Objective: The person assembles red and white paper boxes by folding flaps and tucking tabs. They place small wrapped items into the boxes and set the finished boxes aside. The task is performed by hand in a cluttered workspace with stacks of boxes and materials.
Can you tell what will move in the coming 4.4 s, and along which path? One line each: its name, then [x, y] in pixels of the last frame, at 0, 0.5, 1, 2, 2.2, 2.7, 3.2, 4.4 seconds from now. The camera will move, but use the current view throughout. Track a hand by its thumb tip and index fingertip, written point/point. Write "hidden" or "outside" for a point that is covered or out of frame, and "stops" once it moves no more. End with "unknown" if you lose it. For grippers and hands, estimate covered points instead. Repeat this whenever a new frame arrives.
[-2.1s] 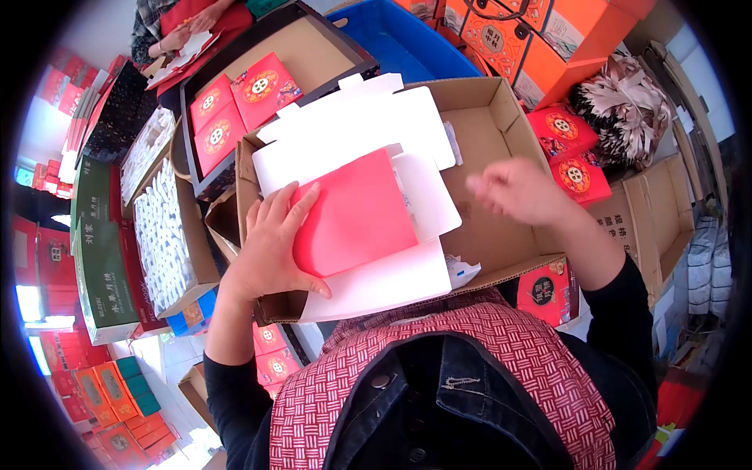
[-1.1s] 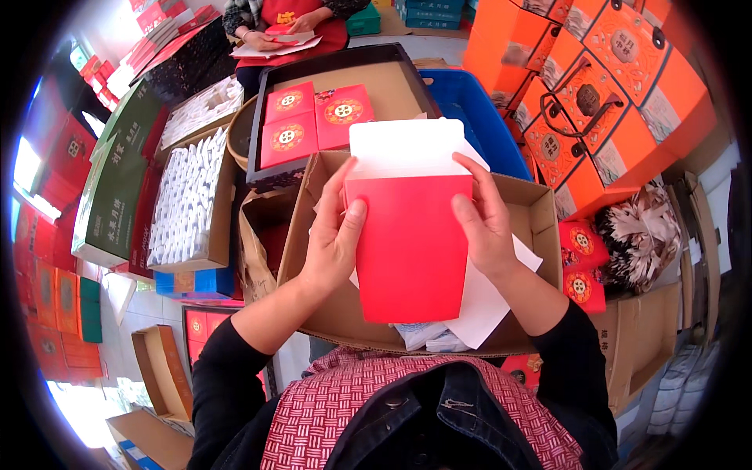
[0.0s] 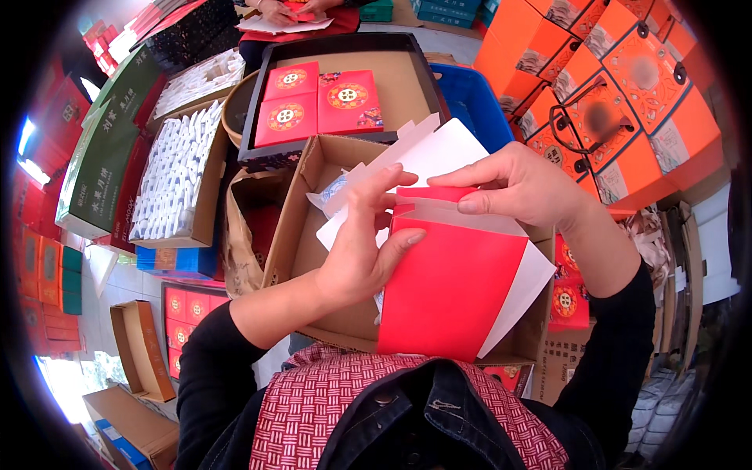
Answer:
red paper gift box: [449, 280] [440, 288] [439, 286] [451, 278] [464, 274] [449, 283] [443, 288] [392, 23]
left hand: [420, 235]/[400, 170] [428, 251]/[411, 197] [430, 253]/[412, 201] [412, 243]/[402, 215] [408, 238]/[398, 215] [423, 257]/[400, 216] [426, 239]/[422, 218] [355, 214]/[349, 186]
right hand: [463, 208]/[434, 185] [465, 209]/[442, 190] [458, 219]/[446, 210] [481, 175]/[470, 174] [509, 201]/[501, 191] [503, 228]/[497, 211] [498, 231]/[494, 210] [419, 37]/[421, 35]

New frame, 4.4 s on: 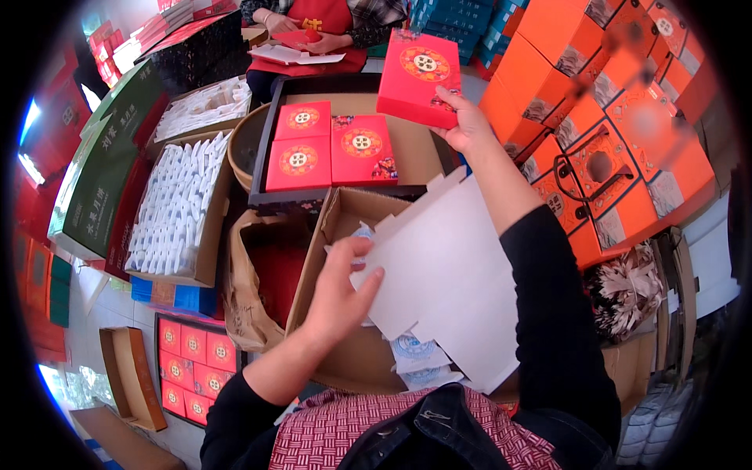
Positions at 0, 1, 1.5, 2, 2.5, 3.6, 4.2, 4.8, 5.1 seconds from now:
red paper gift box: [421, 76] [398, 95] [387, 102] [360, 98] [360, 114] stops
red and white folding box: [447, 276] [447, 276] [447, 276] [447, 276] [447, 276] [364, 211] [416, 277] [412, 287] [402, 271]
left hand: [377, 273]/[372, 245] [348, 198]/[352, 171] [370, 124]/[364, 109] [384, 134]/[375, 112] [387, 231]/[389, 201] [275, 295]/[276, 272] [345, 340]/[347, 318] [318, 322]/[326, 285] [328, 203]/[358, 180]
right hand: [439, 89]/[439, 85] [410, 108]/[414, 98] [398, 110]/[398, 113] [380, 103]/[377, 109] [515, 192]/[516, 175] [456, 387]/[451, 369] [493, 332]/[484, 323] [537, 284]/[513, 275] [520, 238]/[533, 207]

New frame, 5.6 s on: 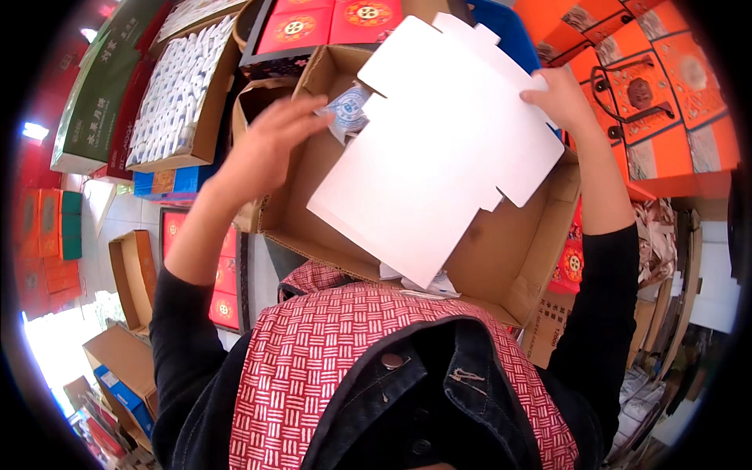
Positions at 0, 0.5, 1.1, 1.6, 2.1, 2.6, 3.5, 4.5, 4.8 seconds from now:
red and white folding box: [437, 147] [451, 221] [449, 243] [439, 245] [441, 242] [435, 243] [426, 240] [374, 135] [364, 132]
left hand: [290, 140]/[336, 118] [395, 211]/[392, 179] [415, 239]/[408, 215] [416, 241]/[411, 213] [416, 242]/[406, 212] [406, 233]/[404, 217] [386, 207]/[396, 204] [405, 200]/[411, 200] [396, 191]/[399, 175]
right hand: [526, 90]/[530, 83] [518, 167]/[509, 160] [445, 210]/[420, 185] [436, 235]/[408, 187] [431, 217]/[402, 181] [423, 221]/[395, 186] [452, 241]/[406, 204] [430, 186]/[439, 140] [435, 169]/[435, 140]

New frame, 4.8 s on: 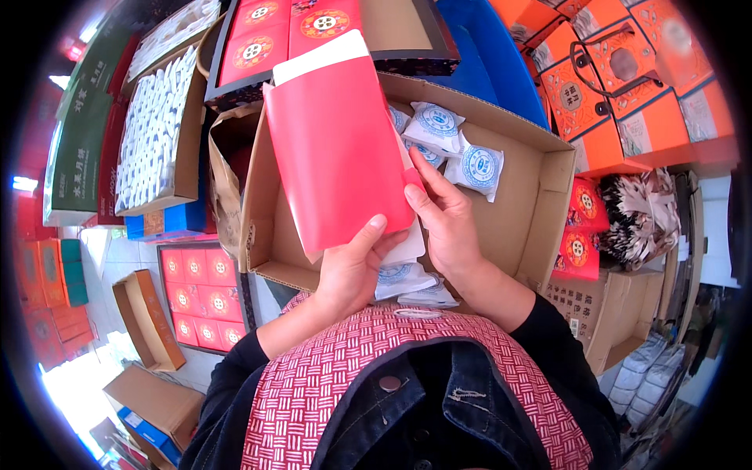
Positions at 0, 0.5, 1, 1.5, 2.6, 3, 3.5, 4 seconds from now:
red and white folding box: [338, 150] [330, 152] [335, 156] [380, 161] [402, 189] [422, 205] [419, 206] [413, 212]
left hand: [375, 213]/[378, 194] [377, 217]/[379, 196] [379, 224]/[375, 197] [408, 260]/[424, 241] [356, 106]/[367, 93] [379, 121]/[379, 112] [377, 131]/[359, 81] [372, 131]/[379, 105]
right hand: [412, 184]/[409, 151] [404, 192]/[402, 156] [397, 226]/[408, 172] [410, 185]/[441, 124] [460, 116]/[447, 102] [449, 87]/[443, 100] [428, 116]/[401, 91] [423, 113]/[406, 103]

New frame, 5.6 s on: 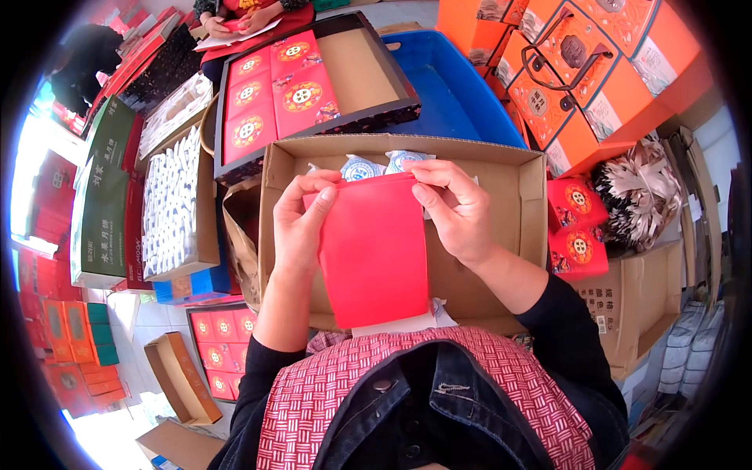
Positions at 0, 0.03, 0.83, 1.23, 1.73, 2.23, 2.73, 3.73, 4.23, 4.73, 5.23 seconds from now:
red and white folding box: [374, 253] [374, 251] [369, 254] [369, 257] [368, 258] [371, 260] [368, 260] [378, 247] [369, 217] [383, 246] [403, 253]
white and blue wrapped mooncake: [458, 202] [458, 202] [458, 202] [458, 202] [458, 202] [458, 202] [458, 202] [497, 200] [429, 189] hidden hidden
left hand: [333, 191]/[332, 191] [333, 192]/[332, 192] [318, 240]/[318, 211] [323, 244]/[323, 218] [322, 236]/[328, 220] [330, 234]/[332, 225] [342, 279]/[331, 256] [314, 224]/[308, 189] [289, 220]/[302, 208] [343, 244]/[326, 211] [358, 200]/[358, 193]
right hand: [418, 189]/[412, 180] [417, 187]/[411, 180] [426, 214]/[431, 171] [414, 233]/[425, 214] [410, 242]/[414, 216] [408, 255]/[410, 219] [413, 272]/[431, 206] [509, 216]/[494, 171] [504, 178]/[498, 85] [418, 247]/[447, 179] [432, 188]/[420, 177]

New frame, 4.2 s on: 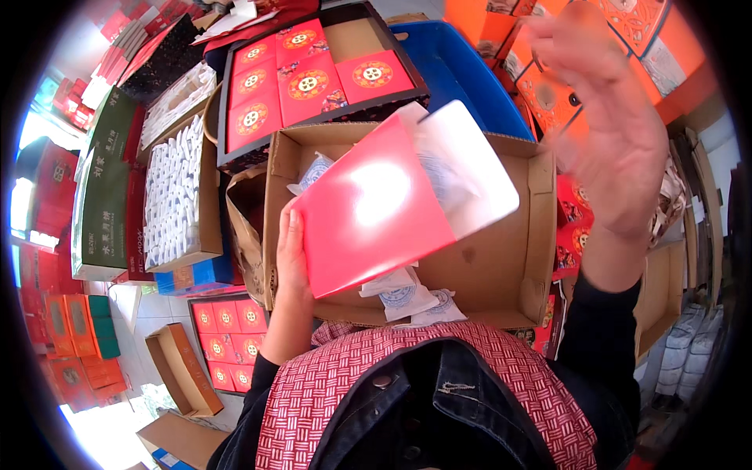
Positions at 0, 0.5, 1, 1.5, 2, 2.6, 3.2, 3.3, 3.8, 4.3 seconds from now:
red and white folding box: [378, 206] [394, 235] [411, 243] [417, 233] [408, 240] [410, 235] [409, 248] [408, 249] [395, 251] [398, 256]
left hand: [296, 207]/[309, 195] [352, 232]/[335, 198] [367, 188]/[367, 181] [366, 163]/[375, 170] [343, 181]/[361, 179] [355, 306]/[347, 262] [377, 333]/[356, 279] [379, 335]/[356, 281] [348, 272]/[335, 233] [330, 212]/[355, 210]
right hand: [526, 169]/[522, 75] [429, 237]/[460, 169] [443, 178]/[431, 167] [446, 152]/[431, 157] [450, 159]/[434, 160] [481, 164]/[458, 160] [466, 175]/[445, 173] [465, 176]/[443, 174] [459, 180]/[444, 170] [458, 218]/[453, 196]

